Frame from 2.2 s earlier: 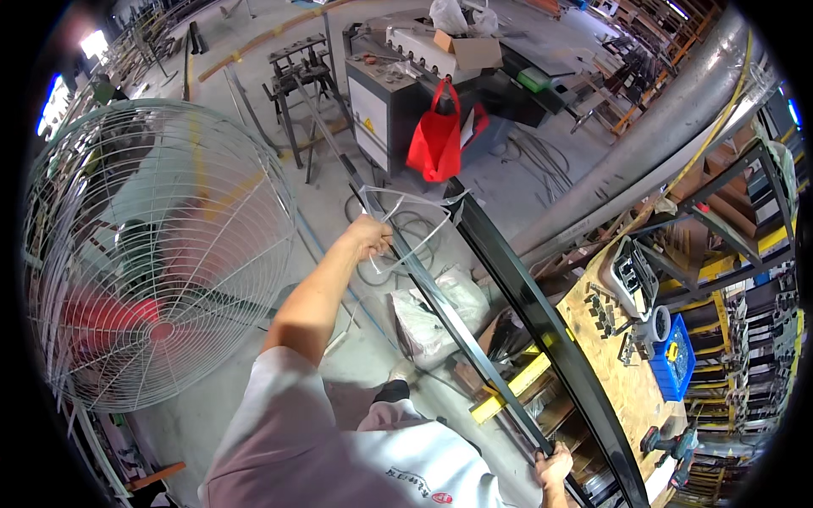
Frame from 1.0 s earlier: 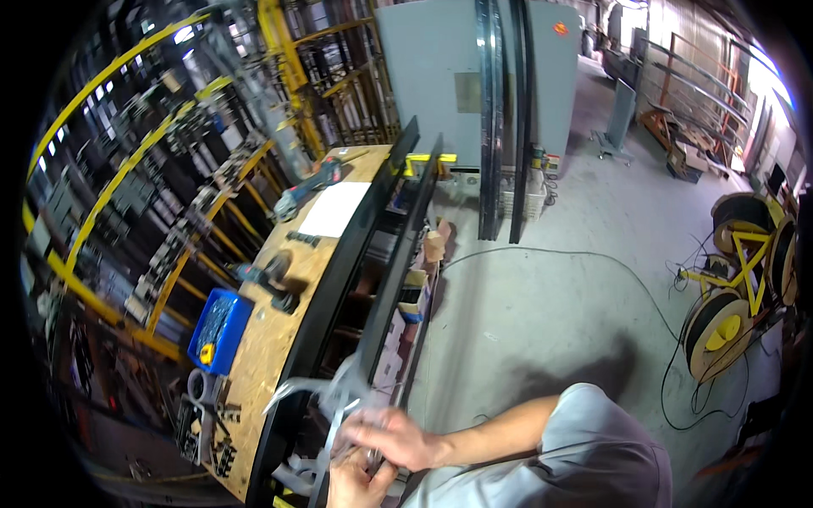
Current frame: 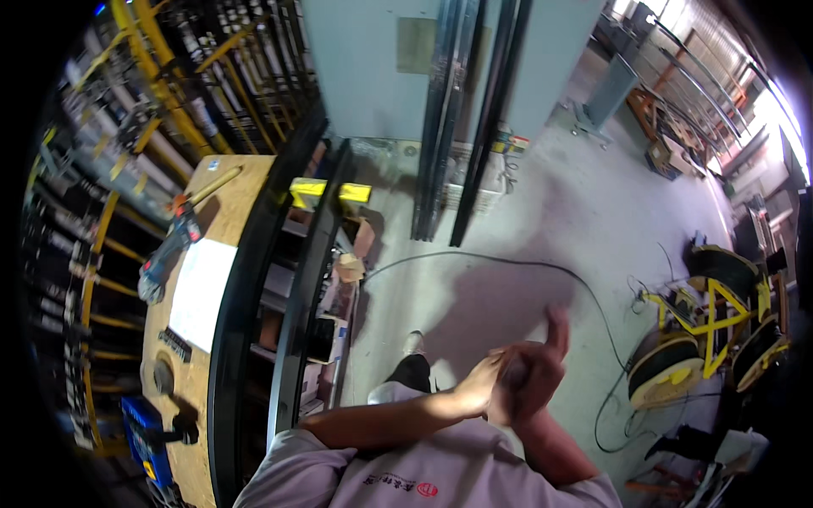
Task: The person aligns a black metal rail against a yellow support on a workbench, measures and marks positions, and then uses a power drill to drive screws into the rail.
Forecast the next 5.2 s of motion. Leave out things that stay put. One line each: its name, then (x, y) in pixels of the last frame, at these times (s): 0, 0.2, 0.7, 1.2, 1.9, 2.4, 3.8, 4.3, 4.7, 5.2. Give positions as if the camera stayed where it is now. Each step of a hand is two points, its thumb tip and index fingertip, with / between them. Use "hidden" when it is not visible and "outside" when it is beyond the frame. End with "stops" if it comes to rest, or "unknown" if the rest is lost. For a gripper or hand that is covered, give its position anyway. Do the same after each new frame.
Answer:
clear plastic film: (512, 372) (503, 294) hidden hidden hidden hidden hidden hidden hidden hidden
wide black metal rail: (293, 343) (293, 343) (293, 343) (293, 343) (293, 343) (293, 343) (293, 343) (307, 457) (304, 448) (340, 379)
thin black metal strip: hidden hidden hidden (505, 37) outside (568, 5) (289, 472) (288, 476) (273, 470) (322, 372)
left hand: (517, 355)/(522, 343) (508, 244)/(531, 250) (461, 182)/(481, 200) (425, 230)/(423, 239) (442, 178)/(447, 186) (452, 172)/(451, 180) (281, 477)/(280, 474) (281, 490)/(293, 491) (269, 486)/(286, 491) (304, 437)/(288, 432)
right hand: (496, 378)/(521, 340) (493, 330)/(521, 251) (509, 191)/(513, 166) (501, 93)/(509, 89) (503, 59)/(510, 67) (551, 51)/(539, 58) (359, 229)/(340, 229) (323, 270)/(308, 271) (311, 285)/(290, 285) (317, 296)/(315, 294)

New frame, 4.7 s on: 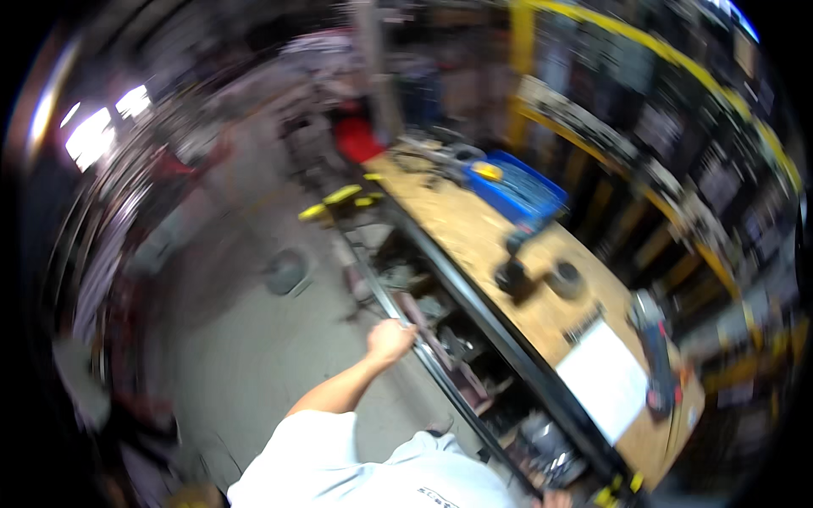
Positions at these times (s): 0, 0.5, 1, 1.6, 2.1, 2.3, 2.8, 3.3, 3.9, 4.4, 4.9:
wide black metal rail: (423, 352) (512, 466) (502, 457) (547, 497) (552, 498) (545, 496) (504, 457) (519, 475) stops
thin black metal strip: (419, 356) (461, 435) (453, 422) (487, 463) (490, 475) (488, 476) (462, 446) (500, 461) stops
blue cordless drill: (516, 250) (516, 250) (516, 250) (516, 250) (516, 250) (516, 250) (516, 250) (516, 250) (503, 254) (527, 273) (555, 447)
left hand: (408, 331)/(395, 338) (431, 406)/(444, 396) (409, 371)/(423, 367) (513, 488)/(530, 479) (527, 500)/(538, 497) (521, 501)/(537, 495) (530, 507)/(543, 502) (541, 420)/(539, 420) (498, 210)/(496, 201) (493, 196)/(492, 198) (493, 188)/(492, 185)
right hand: (536, 501)/(550, 486) (526, 497)/(529, 495) (508, 475)/(510, 474) outside outside outside outside (638, 495)/(643, 490) (480, 286)/(507, 279) (492, 295)/(513, 283) (486, 460)/(523, 453)

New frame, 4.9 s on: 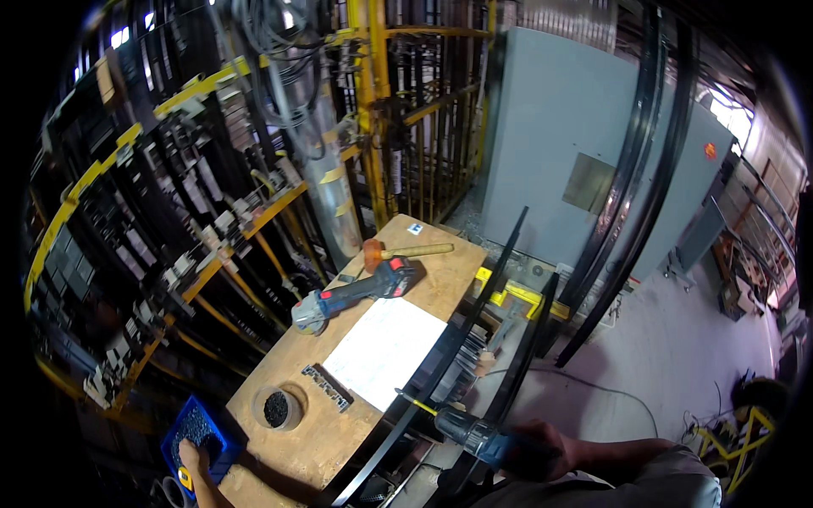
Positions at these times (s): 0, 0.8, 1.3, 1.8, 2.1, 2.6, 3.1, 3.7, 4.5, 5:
thin black metal strip: (486, 426) (486, 426) (486, 426) (486, 426) (486, 426) (486, 426) (486, 426) (486, 426) (496, 441) (492, 446)
blue cordless drill: (485, 441) (585, 431) (653, 390) (651, 324) (638, 292) (598, 231) (595, 235) (594, 233) (597, 243) (595, 245)
small silver screw: hidden hidden hidden hidden hidden hidden (531, 280) (535, 287) (556, 272) (554, 271)
left hand: (193, 445)/(189, 445) (309, 462)/(319, 459) (625, 449)/(632, 433) (629, 368)/(630, 373) (632, 332)/(633, 331) (567, 302)/(568, 299) (529, 287)/(530, 283) (527, 284)/(526, 281) (554, 308)/(543, 298) (554, 313)/(543, 300)
right hand: (503, 475)/(487, 444) (556, 472)/(544, 441) (636, 429)/(620, 418) (641, 374)/(628, 348) (637, 334)/(626, 318) (606, 276)/(592, 264) (603, 273)/(583, 255) (608, 275)/(586, 252) (610, 276)/(598, 258) (609, 276)/(595, 259)

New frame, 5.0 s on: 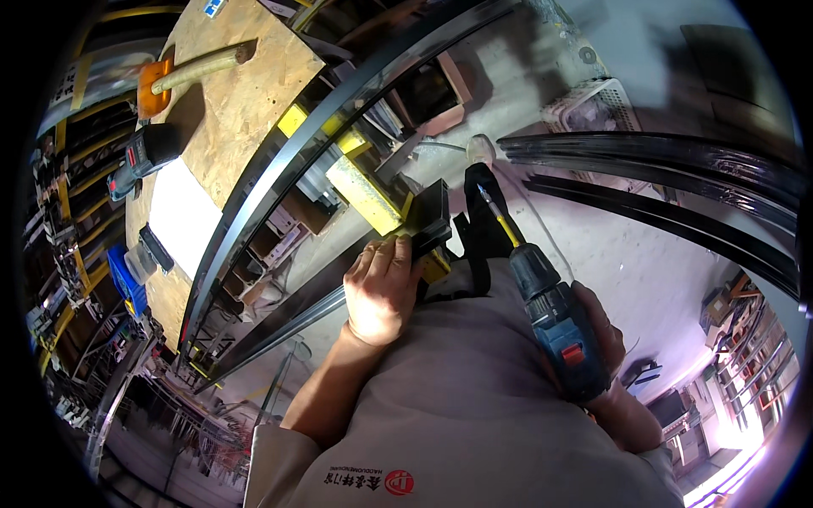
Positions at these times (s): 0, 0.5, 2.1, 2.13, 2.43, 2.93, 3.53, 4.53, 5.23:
wide black metal rail: (295, 309) (294, 309) (309, 296) (310, 296) (321, 298) (334, 292) (337, 288) (332, 284) (316, 284)
thin black metal strip: (301, 320) (299, 322) (318, 321) (319, 321) (337, 327) (357, 335) (359, 344) (356, 346) (350, 335)
blue cordless drill: (561, 330) (561, 328) (552, 351) (554, 356) (531, 382) (477, 381) (454, 400) (438, 388) (423, 384)
small silver screw: (483, 192) (482, 189) (460, 204) (461, 206) (441, 233) (422, 238) (434, 241) (431, 241) hidden
left hand: (416, 264)/(406, 235) (415, 263)/(405, 235) (426, 262)/(415, 234) (427, 263)/(416, 234) (435, 265)/(420, 240) (429, 267)/(424, 244) (435, 267)/(423, 248) (437, 269)/(424, 250) (428, 274)/(422, 250)
right hand: (540, 347)/(579, 280) (541, 341)/(580, 276) (544, 361)/(567, 300) (545, 365)/(566, 305) (530, 403)/(542, 326) (484, 416)/(482, 303) (472, 430)/(463, 331) (453, 427)/(451, 327) (446, 427)/(429, 303)

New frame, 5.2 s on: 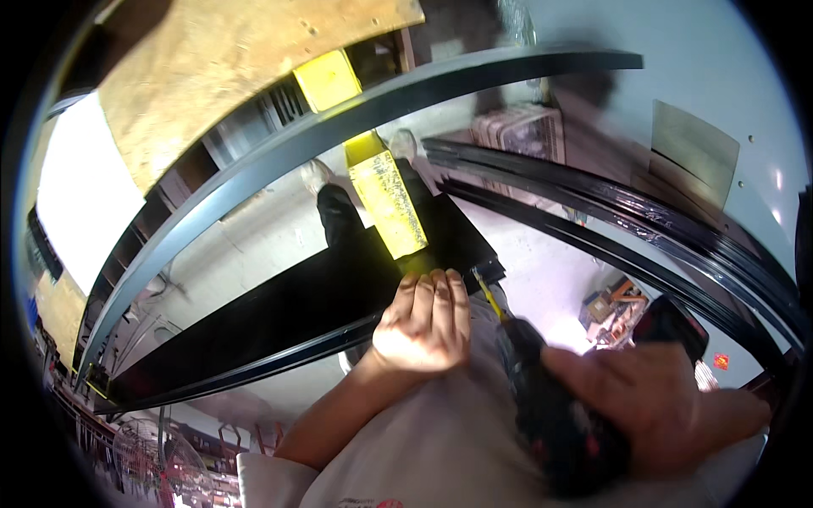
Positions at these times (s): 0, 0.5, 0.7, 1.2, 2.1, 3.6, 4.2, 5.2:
wide black metal rail: (280, 311) (286, 249) (327, 163) (222, 221) stops
thin black metal strip: (287, 357) hidden hidden hidden (180, 341) hidden hidden hidden
blue cordless drill: (559, 413) (529, 398) (466, 377) (364, 361) hidden (268, 410) (266, 412) (277, 499)
left hand: (448, 300)/(445, 275) (431, 267)/(428, 250) (340, 250)/(331, 246) (184, 352)/(163, 349) unknown
right hand: (573, 436)/(563, 345) (514, 416)/(542, 377) (449, 393)/(471, 364) (358, 378)/(364, 352) (280, 404)/(278, 388) (264, 424)/(277, 410) (262, 425)/(277, 410) (264, 500)/(277, 505)

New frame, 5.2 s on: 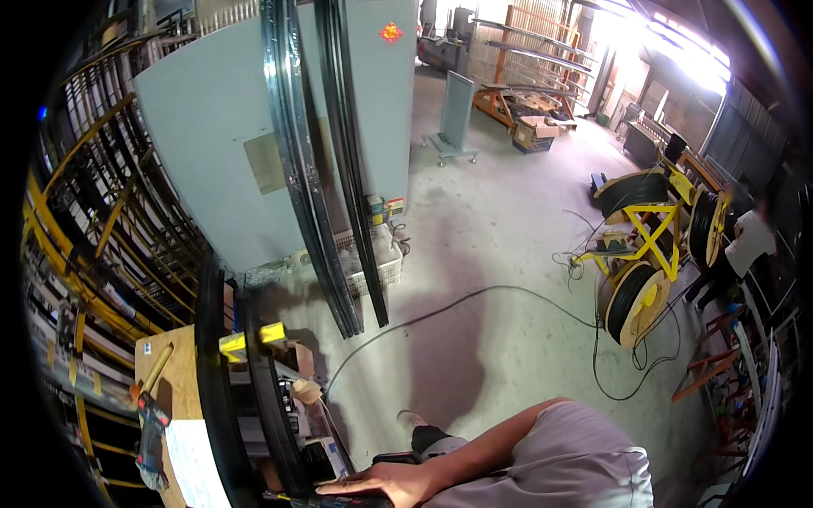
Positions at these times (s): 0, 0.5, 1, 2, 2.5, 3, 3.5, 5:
wide black metal rail: (282, 444) (282, 444) (282, 444) (282, 444) (282, 444) (282, 444) (357, 494) (365, 497)
thin black metal strip: hidden hidden hidden hidden hidden hidden (371, 481) (386, 489)
blue cordless drill: (349, 502) (391, 393) (422, 394) (317, 435) (305, 446) (310, 417) (330, 415) (323, 444)
small silver screw: hidden hidden hidden hidden hidden hidden (281, 430) (294, 470)
left hand: outside (329, 456)/(326, 449) (271, 396)/(265, 385) (240, 440)/(247, 439) (242, 463)/(249, 460) (281, 471)/(263, 467) (328, 501)/(304, 501) outside
right hand: outside/(322, 492) (372, 461)/(315, 421) (364, 452)/(334, 399) (342, 469)/(287, 430) (326, 455)/(281, 431) (337, 433)/(293, 397) (344, 431)/(311, 403) (323, 453)/(309, 430)

